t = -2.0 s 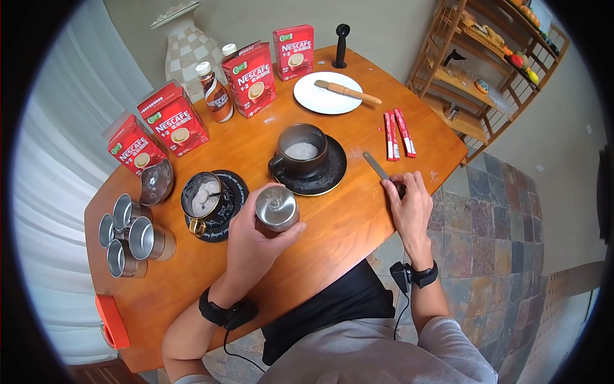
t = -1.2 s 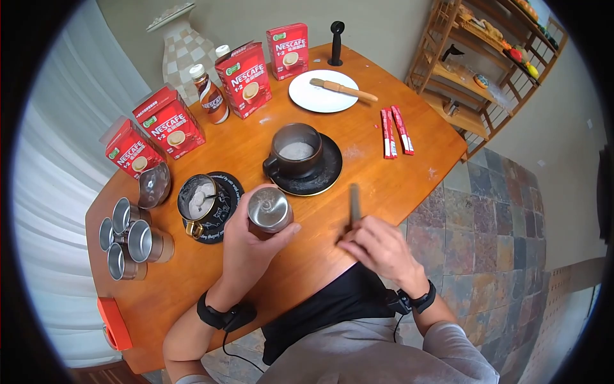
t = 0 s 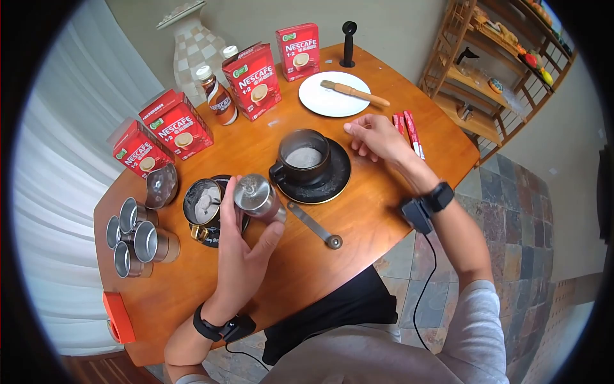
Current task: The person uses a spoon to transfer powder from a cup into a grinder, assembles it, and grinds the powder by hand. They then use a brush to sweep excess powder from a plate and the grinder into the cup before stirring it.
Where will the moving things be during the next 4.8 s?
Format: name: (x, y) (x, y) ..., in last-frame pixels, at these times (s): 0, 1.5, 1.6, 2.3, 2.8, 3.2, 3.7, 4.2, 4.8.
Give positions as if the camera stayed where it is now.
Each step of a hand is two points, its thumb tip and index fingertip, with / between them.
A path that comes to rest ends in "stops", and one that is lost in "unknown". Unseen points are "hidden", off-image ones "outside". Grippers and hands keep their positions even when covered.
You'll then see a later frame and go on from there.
white plate: (335, 94) (346, 96) (349, 95) (379, 166) (386, 193) (393, 204) (394, 205) (400, 214) (431, 242)
wooden-handled brush: (355, 93) (368, 86) (371, 84) (399, 141) (414, 170) (423, 184) (422, 186) (427, 193) (484, 168)
red coffee stick sachets: (410, 132) (410, 132) (410, 132) (410, 132) (410, 132) (406, 116) (395, 113) stops
left hand: (277, 225)/(235, 179) (353, 204)/(353, 195) (353, 192)/(353, 186) (339, 170)/(351, 170) (335, 200)/(349, 201) (337, 214)/(351, 215) (341, 216)/(356, 218) (348, 220)/(361, 224) (385, 245)/(391, 248)
right hand: (347, 126)/(349, 133) (371, 113)/(364, 118) (375, 113)/(370, 119) (418, 182)/(421, 204) (426, 155)/(428, 157) (394, 131)/(408, 128) (424, 120)/(427, 118) (444, 209)/(441, 194) (515, 161)/(504, 158)

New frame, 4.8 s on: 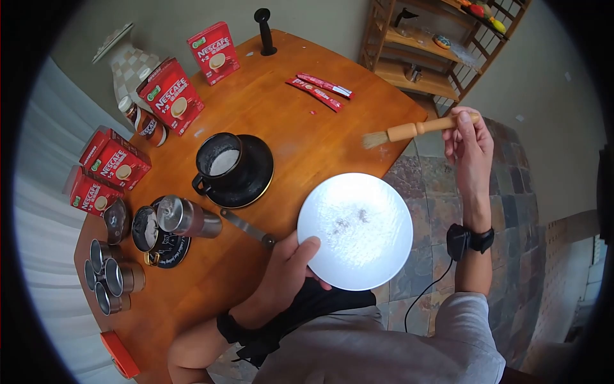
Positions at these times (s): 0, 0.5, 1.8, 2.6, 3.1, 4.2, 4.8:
white plate: (355, 231) (400, 250) (401, 215) (375, 239) (360, 247) stops
wooden-handled brush: (420, 129) (421, 123) (429, 155) (327, 112) (331, 128) (385, 181) (382, 196)
left hand: (316, 237)/(330, 236) (370, 250)/(377, 251) (373, 221)/(380, 220) (346, 247)/(354, 245) (330, 258)/(335, 246) stops
right hand: (462, 113)/(448, 112) (453, 115)/(442, 110) (459, 135)/(448, 132) (361, 88)/(352, 90) (361, 102)/(352, 104) (414, 143)/(402, 144) (409, 153)/(398, 157)

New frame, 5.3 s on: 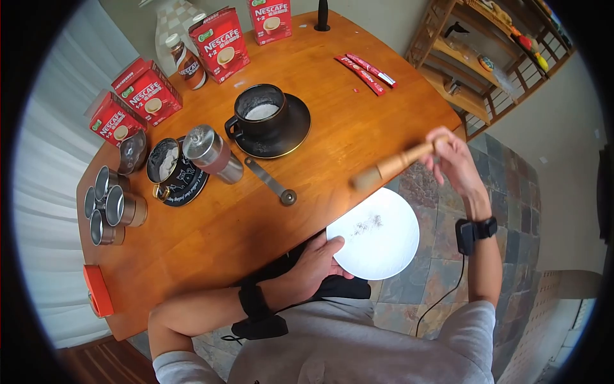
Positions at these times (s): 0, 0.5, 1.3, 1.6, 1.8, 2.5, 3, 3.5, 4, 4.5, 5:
white plate: (373, 233) (368, 235) (395, 243) (370, 135) (341, 80) (299, 55) (294, 53) stops
wooden-handled brush: (399, 162) (381, 167) (447, 167) (397, 84) (364, 62) (317, 49) (312, 53) stops
left hand: (340, 238)/(350, 233) (334, 240)/(344, 235) (354, 243)/(364, 243) (328, 138)/(344, 141) (311, 91)/(322, 90) (290, 63)/(295, 61) (311, 67)/(309, 73) (297, 178)/(308, 162) (206, 196)/(169, 142) (225, 180)/(194, 132) (218, 171)/(198, 130)
right hand: (434, 138)/(423, 138) (414, 139)/(405, 143) (491, 133)/(476, 132) (456, 75)/(442, 75) (411, 57)/(406, 62) (348, 45)/(344, 49) (337, 56)/(336, 57) (364, 89)/(358, 97) (341, 137)/(334, 150) (372, 86)/(378, 84) (387, 89)/(394, 86)

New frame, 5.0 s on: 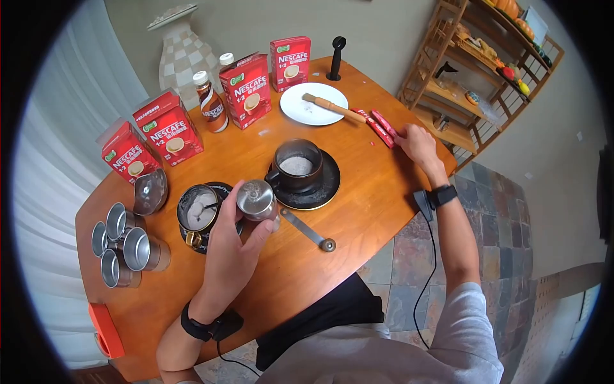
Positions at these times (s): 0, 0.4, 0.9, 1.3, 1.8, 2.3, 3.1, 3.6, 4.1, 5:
steel coffee grinder body: (260, 209) (259, 208) (259, 209) (260, 209) (261, 215) (265, 223) (267, 223) (273, 201) (286, 166) (292, 90)
round steel grinder lid: (255, 197) (255, 196) (255, 196) (256, 196) (260, 201) (268, 211) (267, 209) (271, 182) (284, 140) (299, 68)
wooden-handled brush: (334, 108) (334, 108) (334, 108) (334, 108) (334, 108) (334, 108) (334, 108) (329, 106) (335, 100) (345, 52)
red coffee stick sachets: (380, 127) (376, 125) (391, 145) stops
left hand: (270, 224)/(245, 182) (273, 224)/(244, 182) (274, 224)/(245, 183) (273, 221)/(244, 182) (278, 226)/(254, 194) (282, 234)/(262, 195) (285, 234)/(266, 200) (294, 216)/(274, 185) (307, 176)/(289, 150) (309, 96)/(287, 81)
right hand: (396, 139)/(402, 136) (379, 141)/(391, 138) (406, 153)/(416, 151) (407, 160)/(414, 161) (357, 204)/(372, 216) (353, 206)/(369, 218) (346, 207)/(364, 217) (348, 114)/(354, 102) (360, 100)/(361, 101) (383, 61)/(376, 55)

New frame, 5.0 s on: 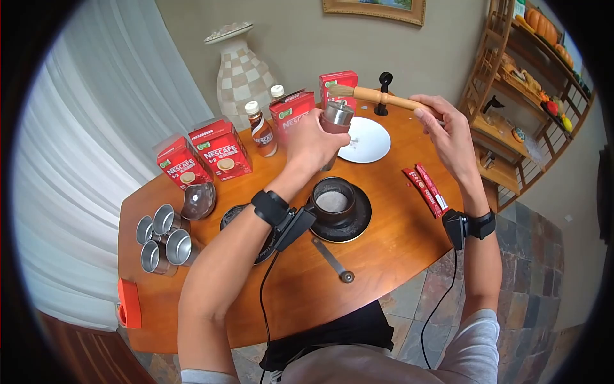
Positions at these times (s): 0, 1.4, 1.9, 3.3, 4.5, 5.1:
wooden-handled brush: (382, 98) (379, 96) (379, 99) (381, 102) (393, 107) (388, 110)
right hand: (415, 111)/(411, 102) (410, 88)/(405, 82) (410, 93)/(407, 85) (410, 99)/(405, 91) (416, 102)/(413, 94) (418, 108)/(414, 101)

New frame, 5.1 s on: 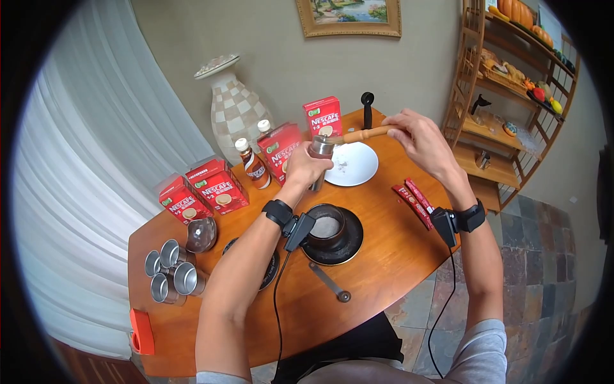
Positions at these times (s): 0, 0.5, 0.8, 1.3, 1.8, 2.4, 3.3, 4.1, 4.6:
steel coffee grinder body: (319, 158) (317, 160) (300, 162) (291, 263) (292, 286) (294, 278) stops
round steel grinder lid: (322, 144) (323, 144) (299, 139) (289, 247) (294, 276) (292, 271) (290, 272) (283, 262) (384, 256)
wooden-handled brush: (365, 134) (353, 124) (367, 143) (355, 164) stops
left hand: (330, 166)/(318, 150) (329, 167)/(316, 150) (313, 165)/(301, 149) (309, 281)/(295, 241) (307, 298)/(296, 267) (307, 291)/(296, 263) stops
right hand: (394, 128)/(390, 121) (383, 116)/(379, 111) (389, 140)/(389, 137) (372, 171)/(378, 165) (338, 245)/(340, 224) (281, 293)/(285, 261) (288, 288)/(274, 268) (289, 279)/(278, 252) (374, 265)/(386, 249)

